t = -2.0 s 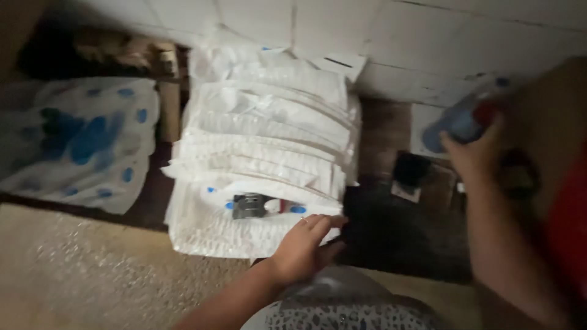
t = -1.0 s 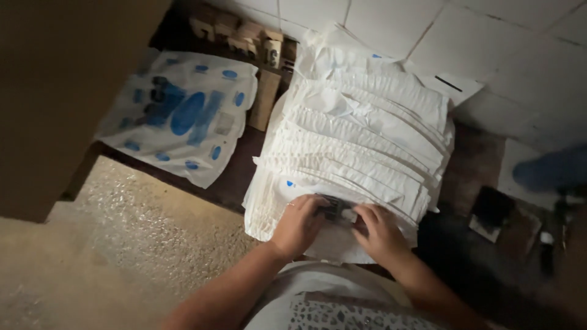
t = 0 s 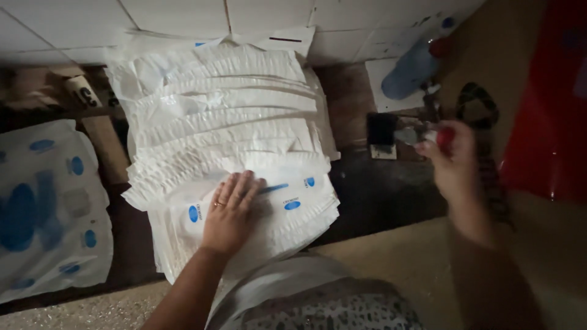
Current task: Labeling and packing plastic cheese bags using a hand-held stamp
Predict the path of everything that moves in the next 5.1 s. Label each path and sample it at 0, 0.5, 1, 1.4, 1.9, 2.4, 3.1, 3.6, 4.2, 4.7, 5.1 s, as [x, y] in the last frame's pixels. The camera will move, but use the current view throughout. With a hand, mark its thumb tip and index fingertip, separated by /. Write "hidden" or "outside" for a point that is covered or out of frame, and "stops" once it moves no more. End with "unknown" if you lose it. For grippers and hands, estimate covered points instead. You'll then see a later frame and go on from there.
hand stamp with red knob: [425, 137] [399, 130] [397, 124] [288, 188] [276, 193] [298, 173] [299, 154] [364, 162] [364, 177] [285, 205] [288, 192]
bunch of white plastic cheese bags with blue logos: [252, 194] [254, 192] [247, 194] [245, 196] [244, 197] [244, 197] [241, 188] stops
left hand: [258, 209]/[260, 182] [256, 198]/[254, 172] [259, 205]/[252, 172] [266, 218]/[251, 172] [266, 219]/[251, 170] [265, 219]/[249, 172] [265, 225]/[256, 191] [249, 234]/[264, 201] [255, 222]/[255, 218] [249, 204]/[247, 197] [255, 224]/[250, 196]
right hand: [429, 143]/[443, 125] [397, 135]/[411, 117] [397, 126]/[413, 108] [289, 197]/[295, 170] [277, 201]/[283, 175] [302, 172]/[317, 150] [318, 138]/[320, 137] [389, 155]/[384, 157] [387, 168]/[375, 165] [287, 220]/[292, 192] [288, 199]/[294, 175]

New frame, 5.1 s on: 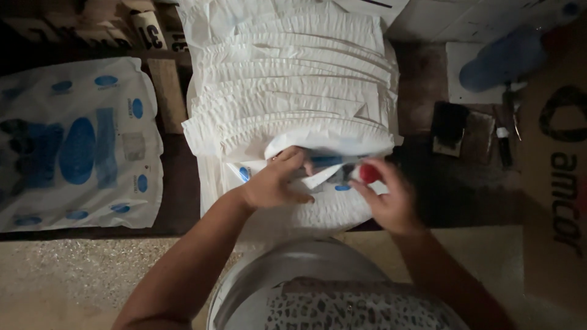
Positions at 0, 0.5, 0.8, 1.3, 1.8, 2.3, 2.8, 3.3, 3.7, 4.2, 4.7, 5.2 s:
hand stamp with red knob: [356, 173] [377, 164] [396, 182] [345, 183] [399, 184] [347, 180] [397, 183] [354, 176] [401, 184] [352, 183] [399, 184] [354, 176]
left hand: [312, 200]/[311, 170] [309, 208]/[320, 192] [313, 198]/[315, 189] [315, 209]/[316, 202] [309, 196]/[311, 190] [311, 211]/[318, 197] [313, 196]/[314, 189] [312, 214]/[318, 202] [306, 200]/[310, 193] [318, 200]/[315, 191] [310, 199]/[313, 193] [317, 205]/[317, 191]
right hand: [352, 181]/[366, 157] [378, 169]/[397, 148] [399, 187]/[417, 164] [338, 190]/[351, 170] [406, 190]/[425, 168] [336, 189]/[348, 167] [399, 190]/[417, 167] [344, 182]/[357, 160] [409, 188]/[423, 168] [341, 189]/[354, 170] [408, 189]/[422, 168] [342, 181]/[356, 160]

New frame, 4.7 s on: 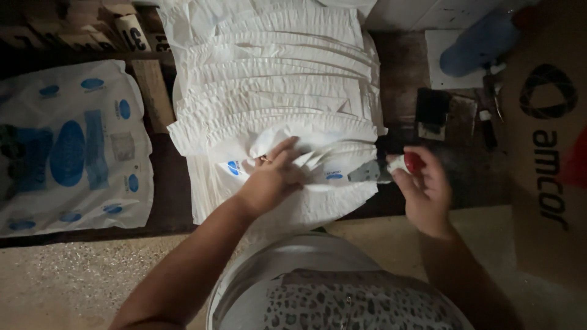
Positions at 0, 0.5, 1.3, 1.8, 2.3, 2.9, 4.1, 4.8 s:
hand stamp with red knob: [385, 168] [341, 163] [338, 176] [417, 148] [460, 111] [423, 143] [364, 169] [366, 166]
left hand: [300, 189]/[303, 182] [307, 193]/[305, 179] [303, 174]/[302, 166] [306, 178]/[301, 173] [305, 186]/[303, 184] [306, 179]/[303, 175] [298, 191]/[302, 185] [305, 187]/[308, 182]
right hand: [394, 172]/[406, 151] [330, 169]/[342, 148] [330, 185]/[341, 164] [433, 149]/[450, 135] [463, 112]/[482, 97] [448, 135]/[459, 118] [391, 149]/[374, 141] [383, 141]/[363, 135]

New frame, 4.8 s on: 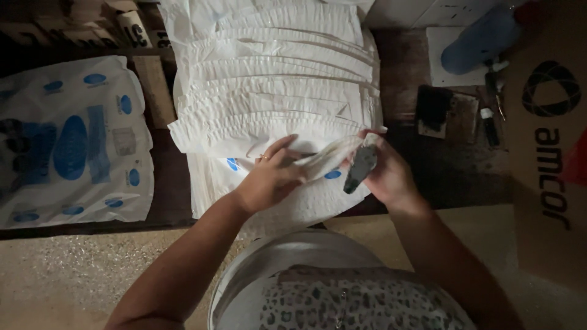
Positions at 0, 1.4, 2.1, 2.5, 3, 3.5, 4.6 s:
hand stamp with red knob: [363, 162] [337, 164] [366, 154] [372, 154] [378, 164] [376, 177] [374, 186]
left hand: [302, 183]/[305, 178] [303, 164]/[297, 157] [301, 166]/[297, 158] [302, 169]/[298, 163] [301, 169]/[300, 162] [293, 167]/[296, 154] [304, 193]/[311, 162]
right hand: [380, 137]/[361, 131] [331, 174]/[342, 150] [389, 136]/[374, 127] [396, 136]/[379, 127] [404, 149]/[384, 138] [402, 161]/[380, 149] [394, 171]/[375, 160]

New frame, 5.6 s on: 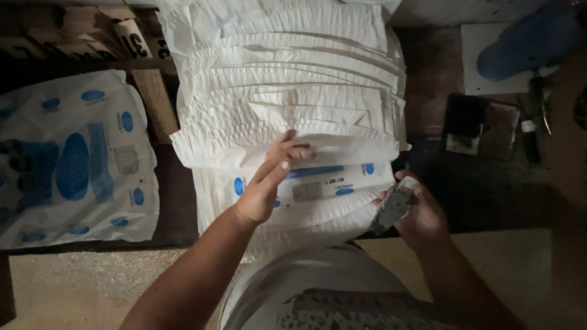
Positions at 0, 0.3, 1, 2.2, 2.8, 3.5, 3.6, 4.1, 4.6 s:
hand stamp with red knob: [393, 205] [392, 203] [411, 204] [426, 206] [423, 207] [411, 191] [409, 188] [415, 191] [430, 194]
bunch of white plastic cheese bags with blue logos: [297, 160] [296, 158] [296, 164] [296, 166] [297, 173] [304, 178] stops
left hand: [287, 164]/[312, 152] [296, 168]/[306, 157] [303, 174]/[296, 165] [291, 180]/[286, 176] [298, 190]/[298, 184] [317, 221]/[318, 192] [314, 205]/[311, 195] [312, 201]/[321, 197] [314, 218]/[321, 199]
right hand: [421, 189]/[399, 175] [419, 186]/[397, 172] [439, 188]/[413, 171] [449, 179]/[412, 172] [442, 177]/[406, 173] [430, 167]/[394, 162] [426, 164]/[395, 159] [434, 163]/[402, 158] [454, 168]/[420, 160]

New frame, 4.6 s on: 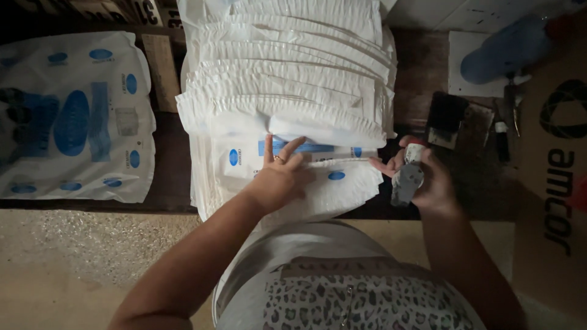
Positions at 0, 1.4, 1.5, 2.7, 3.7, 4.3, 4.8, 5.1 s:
hand stamp with red knob: [409, 175] [372, 179] [348, 185] [336, 173] [336, 173] [366, 160] [352, 188] [343, 180]
left hand: [302, 195]/[310, 177] [299, 174]/[299, 170] [300, 170]/[299, 164] [298, 173]/[295, 166] [293, 175]/[290, 168] [289, 211]/[305, 193] [293, 175]/[293, 170] [291, 171]/[288, 165]
right hand: [431, 151]/[403, 144] [370, 186]/[383, 161] [345, 194]/[357, 170] [328, 181]/[338, 160] [328, 180]/[338, 159] [383, 153]/[392, 137] [350, 195]/[362, 169] [339, 188]/[353, 169]

